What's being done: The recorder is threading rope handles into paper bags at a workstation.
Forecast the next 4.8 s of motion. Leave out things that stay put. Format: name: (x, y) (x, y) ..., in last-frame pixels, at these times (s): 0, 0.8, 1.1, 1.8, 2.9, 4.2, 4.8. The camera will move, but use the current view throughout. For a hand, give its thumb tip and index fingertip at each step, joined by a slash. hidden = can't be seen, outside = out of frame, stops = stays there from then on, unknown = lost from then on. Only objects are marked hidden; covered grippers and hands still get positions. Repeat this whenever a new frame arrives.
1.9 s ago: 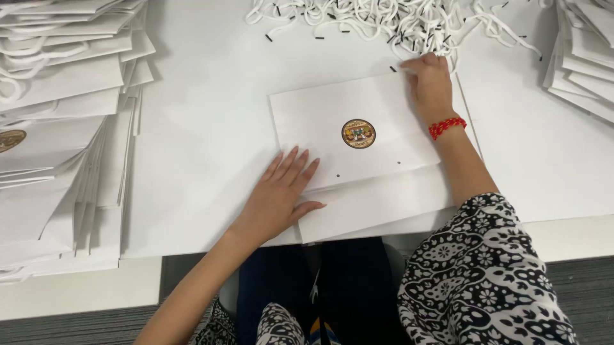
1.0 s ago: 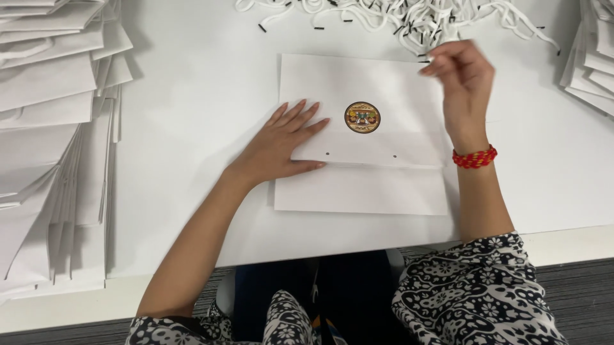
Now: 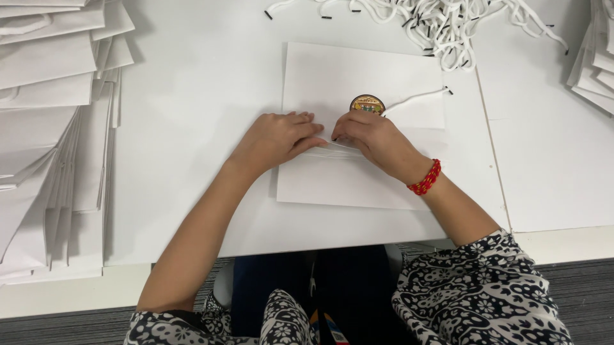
left hand: (323, 144)/(317, 130) (323, 129)/(307, 133) (323, 129)/(307, 133) (324, 130)/(307, 134) (316, 124)/(307, 130) (321, 125)/(306, 132) (323, 125)/(311, 131)
right hand: (343, 139)/(338, 136) (341, 141)/(332, 128) (339, 143)/(332, 136) (340, 140)/(335, 138) (343, 136)/(334, 132) (338, 139)/(325, 133) (337, 138)/(335, 139)

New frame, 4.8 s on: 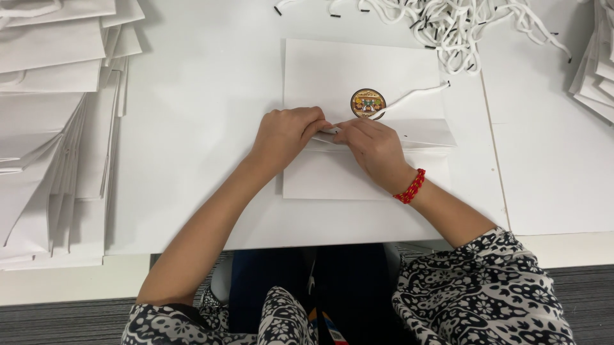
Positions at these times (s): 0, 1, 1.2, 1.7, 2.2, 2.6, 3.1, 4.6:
white paper bag with round logo: (366, 121) (363, 121) (362, 120) (359, 116) (352, 110) (351, 109) (353, 100) (352, 98)
white rope handle with black tips: (389, 107) (385, 105) (382, 104) (386, 122) (385, 89) (385, 78) (388, 72) (378, 90)
left hand: (330, 123)/(317, 128) (328, 119)/(315, 125) (326, 117)/(316, 124) (323, 130)/(308, 129) (309, 116)/(297, 118) (357, 140)/(361, 114) (366, 130)/(365, 104) (362, 115)/(350, 109)
right hand: (344, 136)/(341, 137) (349, 133)/(341, 134) (348, 136)/(341, 133) (359, 132)/(360, 128) (448, 66)/(446, 62) (407, 79)/(402, 51) (391, 93)/(387, 88) (385, 109)/(385, 88)

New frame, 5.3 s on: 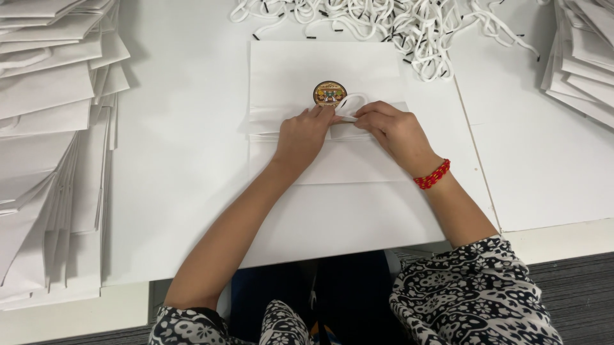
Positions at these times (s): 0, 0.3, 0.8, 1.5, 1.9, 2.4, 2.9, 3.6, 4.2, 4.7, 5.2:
white paper bag with round logo: (328, 112) (328, 112) (327, 112) (326, 110) (329, 108) (329, 108) (328, 105) (336, 139) (340, 135) (341, 136) (340, 127)
white rope handle with black tips: hidden hidden hidden hidden (428, 58) (462, 51) (497, 88) (379, 129) (377, 124) (391, 124) (377, 121)
left hand: (339, 116)/(324, 120) (338, 115)/(324, 120) (337, 117)/(325, 116) (338, 131)/(325, 125) (328, 138)/(336, 95) (317, 138)/(311, 97) (295, 111)/(290, 95) (299, 119)/(298, 125) (311, 126)/(311, 126) (310, 127)/(320, 105) (299, 122)/(315, 120)
right hand: (363, 127)/(358, 121) (367, 127)/(357, 124) (369, 125)/(360, 126) (367, 120)/(357, 96) (413, 87)/(410, 70) (475, 55)/(475, 59) (545, 61)/(549, 45) (338, 135)/(336, 125) (359, 115)/(354, 107) (416, 93)/(403, 85) (357, 131)/(343, 126)

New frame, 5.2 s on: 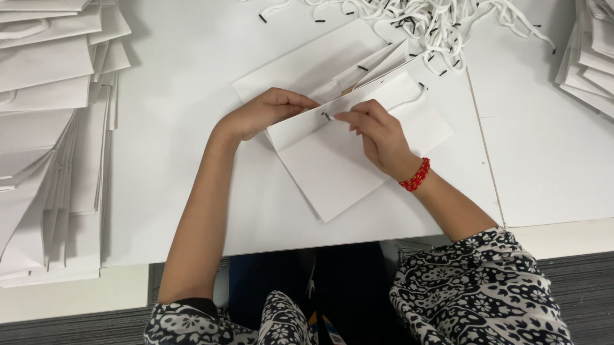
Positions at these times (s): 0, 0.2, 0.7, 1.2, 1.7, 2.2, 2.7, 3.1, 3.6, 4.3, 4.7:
white rope handle with black tips: (382, 112) (380, 115) (381, 112) (381, 115) (381, 116) (380, 115) (385, 114) (385, 114) (384, 114) (386, 113) (400, 86)
left hand: (302, 111)/(318, 110) (301, 112)/(318, 112) (300, 114)/(321, 113) (298, 118)/(323, 116) (304, 118)/(321, 117) (307, 120)/(323, 117) (314, 123)/(328, 118) (321, 125)/(326, 120) (329, 120)/(325, 122) (326, 120)/(324, 119) (317, 117)/(331, 108)
right hand: (361, 122)/(347, 116) (338, 134)/(331, 124) (337, 128)/(335, 124) (333, 131)/(339, 132) (329, 128)/(334, 132) (327, 128)/(337, 134) (334, 129)/(333, 123) (331, 128)/(335, 118) (329, 128)/(338, 123) (338, 126)/(340, 120) (442, 59)/(437, 58)

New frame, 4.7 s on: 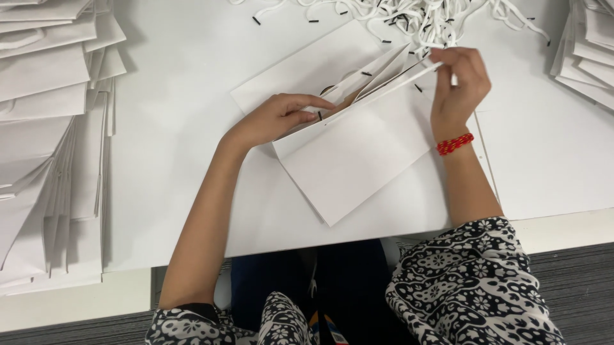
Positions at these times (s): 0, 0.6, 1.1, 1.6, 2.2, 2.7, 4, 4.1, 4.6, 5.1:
white rope handle with black tips: (398, 85) (406, 88) (400, 108) (387, 116) (386, 115) (385, 115) (385, 115) (385, 114) (388, 115) (389, 116)
right hand: (440, 57)/(435, 56) (446, 53)/(422, 61) (458, 51)/(452, 50) (383, 87)/(394, 80) (375, 94)/(382, 88) (376, 88)/(391, 76) (386, 91)/(383, 78) (385, 92)/(383, 80) (394, 93)/(391, 90) (394, 92)/(389, 89)

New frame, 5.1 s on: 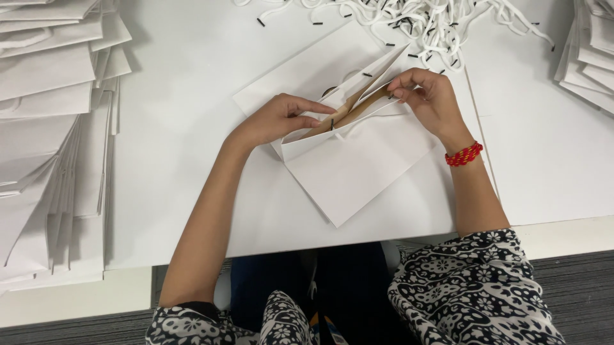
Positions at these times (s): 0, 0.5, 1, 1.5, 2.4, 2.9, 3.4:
white paper bag with round logo: (345, 120) (346, 125) (352, 128) (348, 127) (350, 128) (349, 129) (359, 136)
white rope handle with black tips: (351, 72) (351, 72) (351, 72) (351, 72) (396, 196) (407, 214) (373, 208)
white rope handle with black tips: (391, 115) (387, 120) (379, 131) (353, 219) (396, 198) (403, 219) (372, 218)
left hand: (317, 124)/(333, 111) (320, 128)/(334, 116) (344, 139)/(349, 81) (352, 117)/(347, 94) (324, 127)/(352, 88) (326, 130)/(349, 104) (334, 233)/(315, 181)
right hand: (396, 91)/(391, 88) (403, 86)/(401, 85) (347, 166)/(353, 150) (339, 236)/(342, 218) (382, 210)/(386, 196) (388, 231)/(395, 219) (372, 225)/(377, 175)

